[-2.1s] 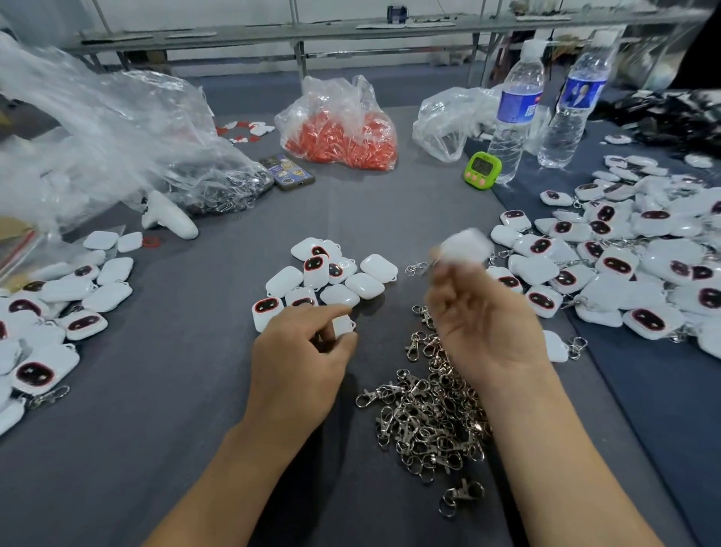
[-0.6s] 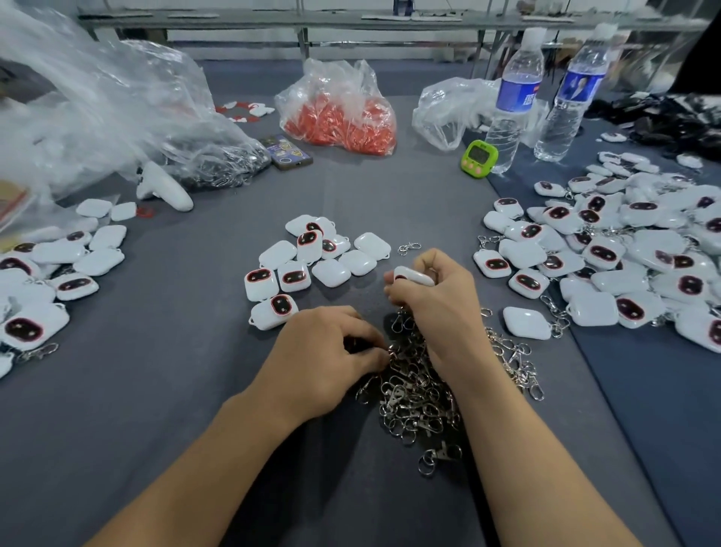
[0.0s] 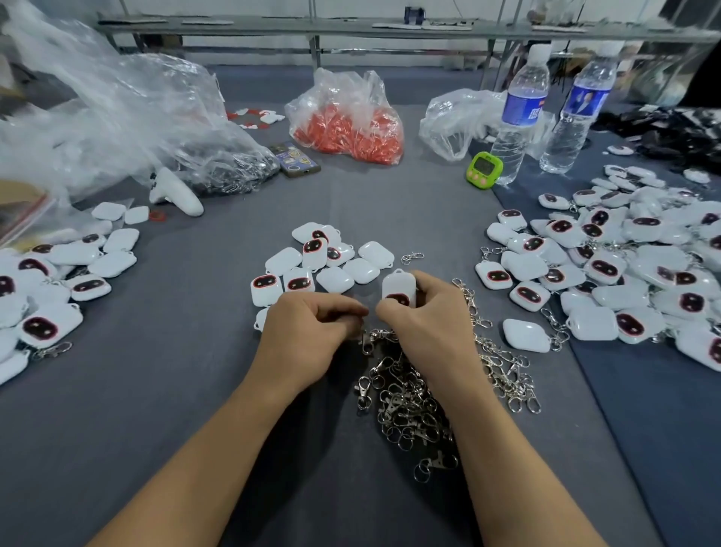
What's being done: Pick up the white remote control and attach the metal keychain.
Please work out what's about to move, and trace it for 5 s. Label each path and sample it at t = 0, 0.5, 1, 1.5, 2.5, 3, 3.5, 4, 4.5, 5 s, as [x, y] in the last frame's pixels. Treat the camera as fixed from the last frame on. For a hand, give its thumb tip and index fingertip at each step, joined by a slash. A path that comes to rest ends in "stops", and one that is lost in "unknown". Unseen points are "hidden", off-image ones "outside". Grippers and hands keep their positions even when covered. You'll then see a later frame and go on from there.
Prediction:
white remote control: [399, 289] [402, 302] [407, 296] [404, 298] [411, 299] [410, 299] [405, 301] [395, 332] [393, 302] [400, 298]
metal keychain clasp: [367, 336] [366, 327] [373, 318] [367, 317] [372, 317] [370, 315] [367, 322] [363, 320] [370, 326] [369, 323]
left hand: [355, 321]/[370, 310] [361, 307]/[363, 288] [364, 307]/[381, 292] [361, 295]/[373, 289] [369, 316]/[376, 313] [365, 318]/[373, 313] [359, 322]/[369, 321] [355, 314]/[350, 317] [364, 323]/[368, 316] [360, 321]/[358, 320]
right hand: [385, 305]/[396, 311] [372, 310]/[366, 306] [379, 301]/[372, 304] [372, 303]/[367, 305] [381, 313]/[375, 314] [378, 309]/[373, 311] [377, 308]/[366, 310] [396, 349]/[367, 357] [389, 308]/[372, 297] [393, 306]/[395, 295]

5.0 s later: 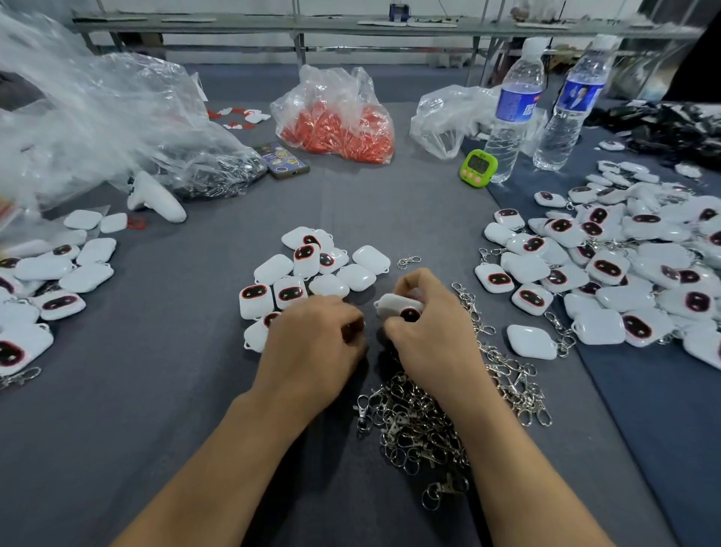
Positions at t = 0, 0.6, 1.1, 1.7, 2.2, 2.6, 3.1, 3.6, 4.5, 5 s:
white remote control: [399, 307] [384, 310] [384, 318] [385, 320] [392, 307] [397, 307] [396, 300] [392, 302] stops
metal keychain clasp: [366, 334] [365, 332] hidden hidden [369, 312] [372, 317] [372, 319] [367, 316] [360, 309] [368, 309]
left hand: [357, 333]/[355, 332] [363, 336]/[371, 328] [364, 334]/[365, 333] [369, 331]/[366, 327] [380, 319]/[389, 302] [376, 321]/[384, 313] [376, 309]/[385, 307] [366, 317]/[361, 329] [361, 314]/[370, 297] [359, 311]/[367, 299]
right hand: [391, 315]/[393, 304] [385, 322]/[378, 294] [385, 327]/[383, 306] [386, 326]/[382, 311] [393, 320]/[389, 299] [395, 321]/[393, 296] [392, 313]/[390, 289] [384, 317]/[387, 292] [386, 303]/[387, 290] [388, 293]/[389, 293]

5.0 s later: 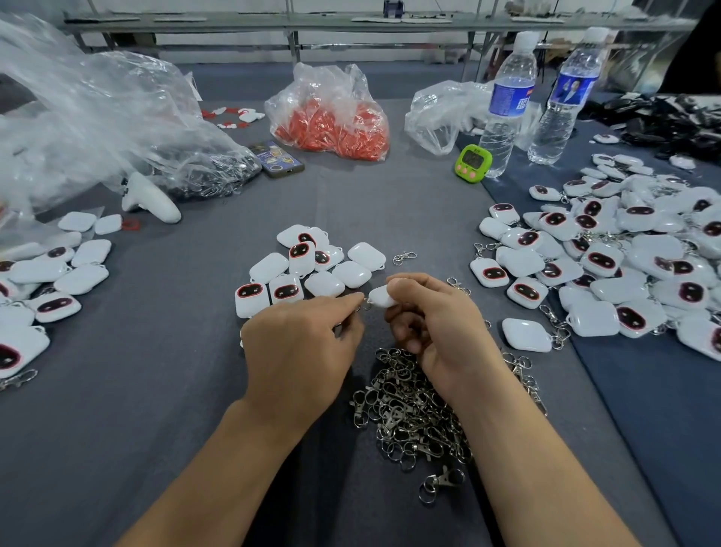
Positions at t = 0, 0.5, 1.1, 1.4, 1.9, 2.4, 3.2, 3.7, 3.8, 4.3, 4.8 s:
white remote control: [384, 295] [386, 292] [384, 295] [390, 290] [385, 292] [381, 300] [424, 282] [549, 276] stops
white remote control: [286, 289] [286, 289] [286, 289] [286, 289] [286, 289] [286, 289] [286, 289] [298, 295] [301, 297] [313, 303] [364, 310]
metal keychain clasp: [363, 306] [364, 302] [356, 308] [363, 299] [358, 302] [356, 316] [421, 322] hidden hidden hidden hidden
left hand: [354, 307]/[361, 295] [367, 303]/[371, 295] [358, 308]/[363, 316] [365, 299]/[374, 302] [361, 307]/[370, 305] [363, 316]/[362, 325] [362, 314]/[370, 301] [327, 317]/[332, 290] [322, 319]/[324, 299] [314, 304]/[322, 281] [345, 287]/[353, 264]
right hand: [383, 289]/[384, 289] [385, 297]/[380, 281] [377, 308]/[378, 285] [386, 302]/[386, 277] [382, 303]/[380, 281] [370, 311]/[375, 290] [418, 298]/[420, 277] [414, 297]/[414, 272] [400, 313]/[399, 284] [396, 322]/[367, 317] [349, 324]/[347, 278]

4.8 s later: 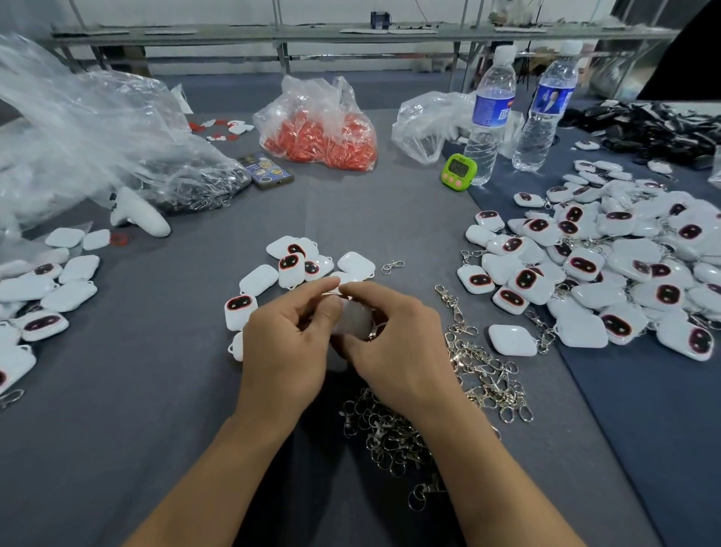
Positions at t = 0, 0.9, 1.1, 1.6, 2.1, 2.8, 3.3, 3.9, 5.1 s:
white remote control: [351, 320] [353, 336] [383, 328] [392, 314] [403, 308] [386, 320] [390, 315] [396, 316] [396, 304]
metal keychain clasp: [375, 332] [310, 307] [307, 300] [353, 312] [353, 344] [353, 329] [356, 331] [361, 331] hidden
left hand: [333, 298]/[341, 275] [307, 304]/[313, 298] [306, 300]/[311, 290] [345, 320]/[357, 301] [351, 341]/[363, 327] [349, 327]/[350, 326] [352, 323]/[360, 311] [354, 329]/[360, 323] [344, 343]/[347, 347]
right hand: [338, 335]/[335, 289] [329, 326]/[332, 314] [360, 321]/[362, 309] [353, 321]/[353, 310] [369, 313]/[368, 304] [357, 328]/[349, 323] [360, 317]/[357, 318] [362, 319]/[361, 321] [397, 313]/[355, 294]

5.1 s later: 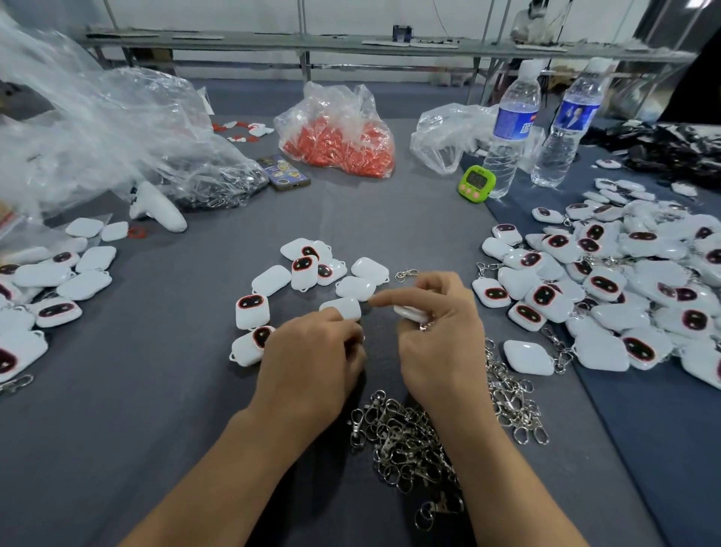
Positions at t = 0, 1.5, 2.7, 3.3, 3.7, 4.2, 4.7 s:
white remote control: [411, 312] [396, 326] [395, 324] [388, 323] [395, 321] [393, 315] [378, 319]
metal keychain clasp: hidden [363, 331] [369, 325] [362, 328] [369, 324] stops
left hand: [354, 349]/[357, 353] [357, 342]/[362, 335] [374, 333]/[380, 327] [360, 333]/[361, 348] [370, 329]/[378, 335] [368, 323]/[378, 319] [355, 345]/[356, 352]
right hand: [410, 322]/[369, 299] [392, 325]/[383, 314] [389, 321]/[377, 314] [381, 319]/[370, 311] [390, 316]/[375, 309] [387, 309]/[373, 300] [365, 323]/[358, 315]

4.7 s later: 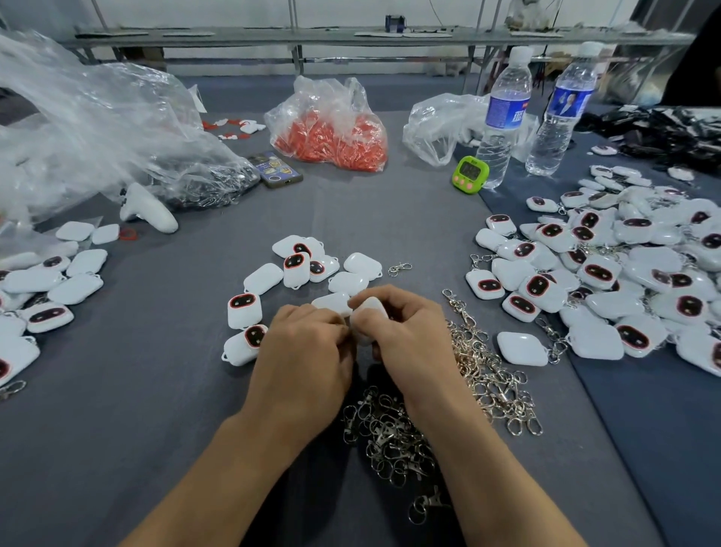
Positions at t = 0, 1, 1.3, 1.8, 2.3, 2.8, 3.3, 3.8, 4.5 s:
white remote control: [370, 315] [382, 311] [389, 308] [389, 297] [359, 318] [519, 265] [562, 334] stops
white remote control: [332, 303] [332, 303] [332, 303] [332, 303] [332, 303] [338, 307] [357, 324] [420, 300] [391, 304]
metal keychain clasp: [357, 316] [356, 322] [357, 315] [363, 314] [330, 326] hidden hidden hidden hidden
metal keychain clasp: hidden hidden hidden hidden hidden hidden hidden [389, 402] [354, 343]
left hand: [347, 342]/[349, 348] [360, 328]/[364, 324] [355, 322]/[357, 308] [364, 320]/[370, 304] [341, 322]/[347, 298] [351, 331]/[337, 279] [353, 307]/[371, 304] [393, 408]/[397, 381] [345, 327]/[348, 308]
right hand: [357, 319]/[349, 311] [377, 309]/[365, 300] [386, 304]/[371, 295] [377, 313]/[380, 290] [364, 318]/[357, 297] [540, 245]/[492, 246] [362, 337]/[346, 302] [414, 306]/[426, 301] [378, 317]/[371, 306]

